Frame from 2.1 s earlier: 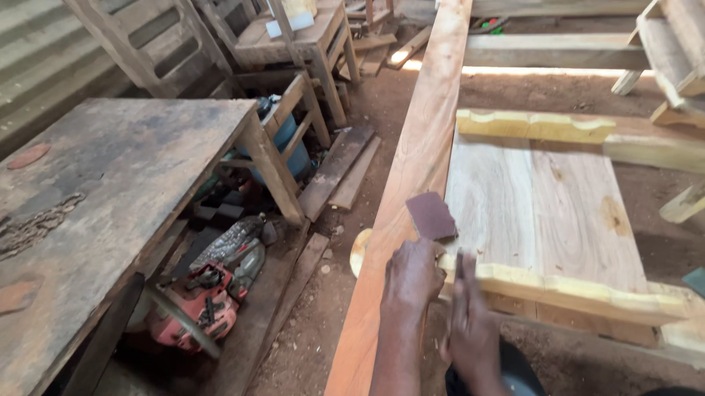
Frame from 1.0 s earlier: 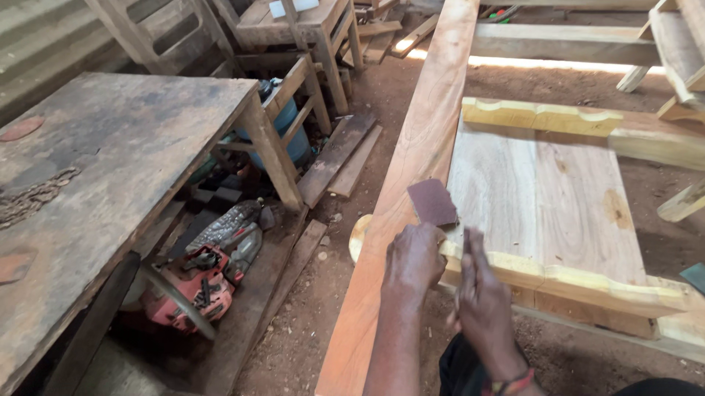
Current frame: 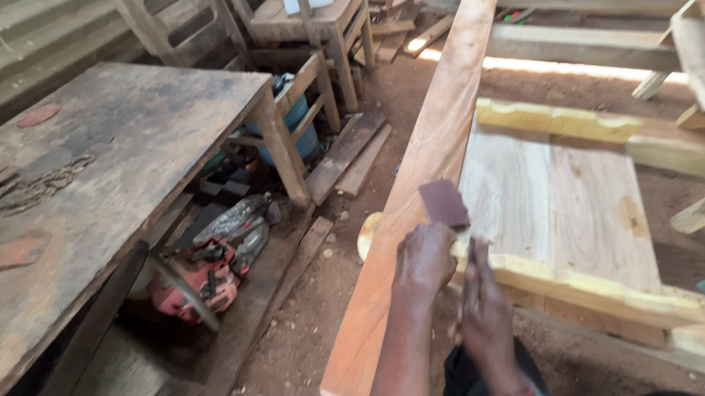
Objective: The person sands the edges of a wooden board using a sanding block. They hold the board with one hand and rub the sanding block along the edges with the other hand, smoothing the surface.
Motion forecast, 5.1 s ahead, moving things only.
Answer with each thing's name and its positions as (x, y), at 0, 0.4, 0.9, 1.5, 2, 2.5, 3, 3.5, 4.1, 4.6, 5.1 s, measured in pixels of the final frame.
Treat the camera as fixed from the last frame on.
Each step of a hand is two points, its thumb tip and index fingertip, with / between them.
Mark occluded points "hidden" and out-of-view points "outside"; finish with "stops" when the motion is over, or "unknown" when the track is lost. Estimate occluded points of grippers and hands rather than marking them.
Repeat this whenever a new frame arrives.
small folded sandpaper block: (477, 249) (479, 228) (473, 262) (478, 252) (473, 249) (481, 245) (479, 254) (473, 241) (480, 230) (485, 267) (486, 237)
right hand: (467, 264)/(478, 233) (471, 258)/(482, 228) (464, 277)/(478, 241) (467, 280)/(482, 247) (465, 259)/(477, 231) (468, 276)/(483, 243) (470, 278)/(482, 244) (465, 274)/(476, 242) (473, 263)/(482, 235) (476, 287)/(484, 250) (480, 259)/(489, 221)

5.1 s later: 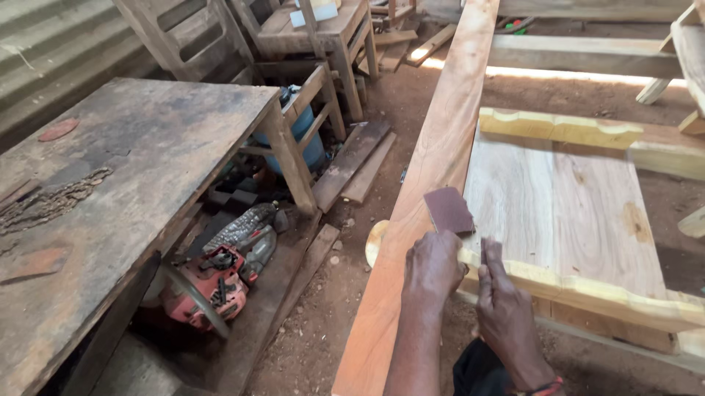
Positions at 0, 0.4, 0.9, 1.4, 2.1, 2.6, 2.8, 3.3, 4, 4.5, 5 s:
small folded sandpaper block: (491, 249) (489, 257) (479, 268) (489, 260) (497, 260) (505, 270) (507, 263) (493, 264) (481, 251) (483, 266) (483, 258)
left hand: (457, 269)/(453, 261) (463, 268)/(459, 259) (455, 272)/(457, 267) (464, 270)/(457, 261) (472, 272)/(468, 261) (470, 272)/(463, 265) (476, 272)/(465, 264) (463, 270)/(463, 260) (462, 271)/(461, 262) (465, 270)/(466, 256) (462, 270)/(464, 263)
right hand: (486, 270)/(494, 232) (480, 275)/(489, 243) (474, 285)/(483, 255) (482, 288)/(490, 254) (491, 296)/(494, 254) (502, 315)/(502, 268) (510, 311)/(508, 269) (485, 277)/(490, 241) (480, 277)/(485, 249) (482, 276)/(487, 246) (479, 278)/(482, 250)

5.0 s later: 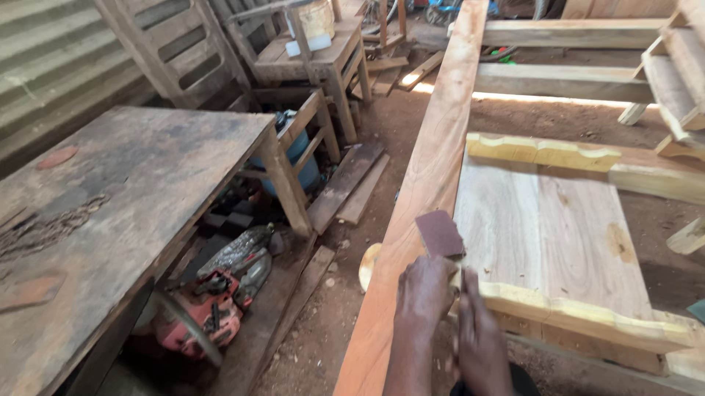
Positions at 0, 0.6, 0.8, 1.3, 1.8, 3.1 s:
small folded sandpaper block: (468, 277) (466, 293) (464, 266) (474, 294) (476, 268) (476, 278)
right hand: (465, 296)/(468, 269) (462, 291)/(467, 264) (458, 292)/(465, 265) (470, 309)/(470, 272) (479, 324)/(477, 275) (471, 298)/(473, 263)

